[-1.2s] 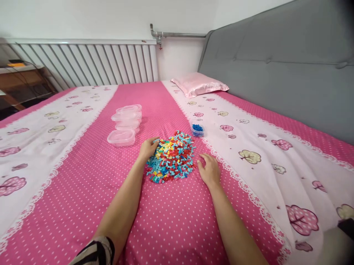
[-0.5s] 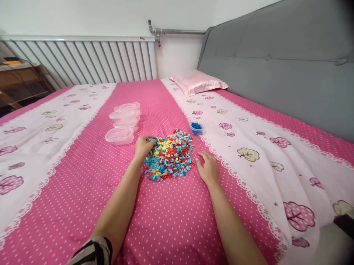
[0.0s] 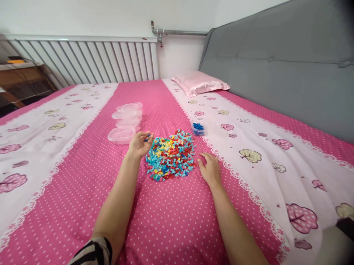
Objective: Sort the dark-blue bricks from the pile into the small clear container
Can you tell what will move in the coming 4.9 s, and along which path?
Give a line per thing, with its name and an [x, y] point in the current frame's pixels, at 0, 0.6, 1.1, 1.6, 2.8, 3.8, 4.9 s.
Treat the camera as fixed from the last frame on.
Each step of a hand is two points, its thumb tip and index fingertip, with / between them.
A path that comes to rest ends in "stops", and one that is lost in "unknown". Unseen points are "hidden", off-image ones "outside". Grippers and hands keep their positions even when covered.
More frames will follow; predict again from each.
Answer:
handful of dark-blue bricks: [147, 139] hidden hidden hidden [161, 134] hidden hidden
left hand: [148, 135]/[148, 134] [160, 144]/[159, 143] [159, 147]/[159, 145] [158, 147]/[159, 146] [162, 137]/[157, 139] [165, 137]/[166, 138] [163, 169]/[170, 169]

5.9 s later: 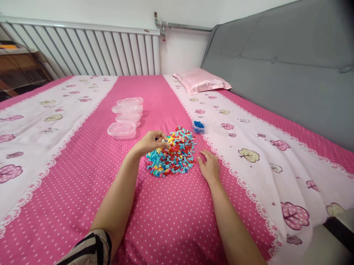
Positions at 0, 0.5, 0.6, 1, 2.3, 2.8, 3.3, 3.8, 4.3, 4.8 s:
handful of dark-blue bricks: [157, 138] [154, 136] [153, 136] hidden hidden [162, 128] [155, 135] hidden hidden hidden
left hand: [169, 146]/[166, 143] [156, 127]/[159, 128] [156, 126]/[160, 128] [164, 163]/[167, 161] [160, 166]/[163, 165] [163, 133]/[160, 133] [155, 130]/[154, 128] [176, 134]/[176, 139] [182, 154]/[185, 152] [180, 152]/[183, 151]

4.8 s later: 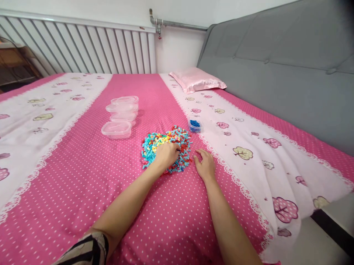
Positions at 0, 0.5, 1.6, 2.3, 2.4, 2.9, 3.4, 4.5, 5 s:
handful of dark-blue bricks: hidden hidden hidden [183, 170] [183, 170] [181, 155] [160, 140] hidden hidden
left hand: [176, 151]/[179, 151] [173, 135]/[169, 138] [184, 154]/[184, 154] [179, 169]/[185, 171] [179, 169]/[185, 172] [186, 164]/[187, 161] [165, 130]/[163, 131] [174, 155]/[175, 154] [179, 155]/[181, 152]

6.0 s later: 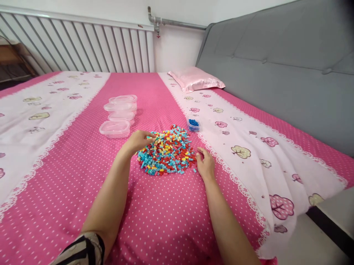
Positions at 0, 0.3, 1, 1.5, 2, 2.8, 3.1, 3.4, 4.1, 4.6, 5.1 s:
left hand: [153, 141]/[153, 139] [144, 141]/[145, 138] [176, 154]/[177, 148] [173, 144]/[174, 141] [168, 143]/[170, 141] [168, 145]/[169, 142] [165, 135]/[162, 135] [145, 124]/[141, 126] [139, 137]/[137, 139] [147, 136]/[146, 135] [148, 140]/[148, 137]

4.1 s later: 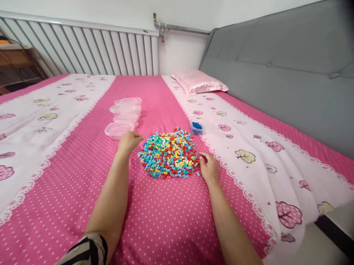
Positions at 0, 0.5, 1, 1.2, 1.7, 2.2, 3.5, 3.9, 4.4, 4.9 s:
left hand: [144, 138]/[142, 140] [151, 138]/[150, 137] [152, 141]/[152, 139] [153, 142]/[152, 139] [153, 142]/[153, 139] [152, 143]/[153, 141] [153, 140]/[149, 142] [148, 152]/[151, 151] stops

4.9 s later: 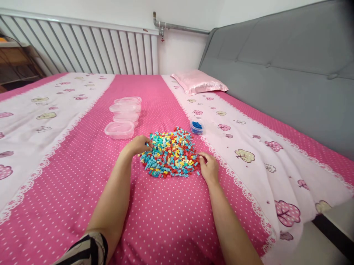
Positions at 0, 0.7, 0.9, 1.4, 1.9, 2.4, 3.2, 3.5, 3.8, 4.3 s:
handful of dark-blue bricks: hidden [141, 135] [143, 133] [142, 139] [145, 137] [149, 135] hidden hidden hidden [143, 141]
left hand: [150, 150]/[152, 149] [149, 129]/[147, 129] [146, 127]/[146, 125] [151, 128]/[153, 132] [154, 149]/[157, 147] [156, 138]/[157, 137] [158, 149]/[158, 147] [156, 150]/[158, 149] [155, 149]/[156, 147] [154, 133]/[149, 135]

